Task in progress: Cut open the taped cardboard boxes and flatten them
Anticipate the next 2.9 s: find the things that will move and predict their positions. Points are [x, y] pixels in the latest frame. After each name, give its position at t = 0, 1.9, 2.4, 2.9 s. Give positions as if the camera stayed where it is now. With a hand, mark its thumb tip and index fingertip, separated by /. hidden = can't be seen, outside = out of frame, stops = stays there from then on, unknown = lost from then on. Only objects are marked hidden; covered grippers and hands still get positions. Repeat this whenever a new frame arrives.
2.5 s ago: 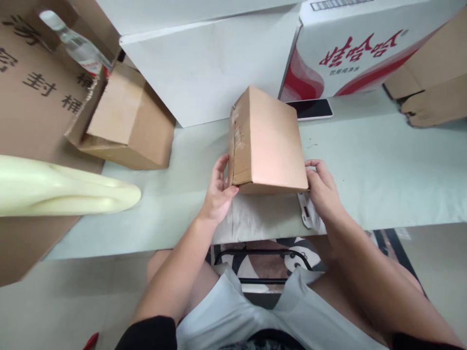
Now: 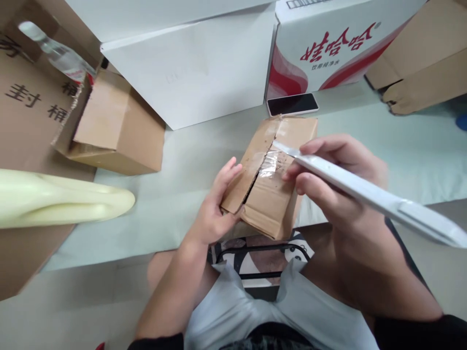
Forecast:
small taped brown cardboard box: [269, 177] hidden [256, 142] [267, 144]
white utility knife: [369, 193] [342, 207] [343, 241] [350, 196]
right hand: [298, 172]/[299, 157] [288, 196]/[278, 178] [284, 233]/[269, 230] [307, 185]/[297, 158]

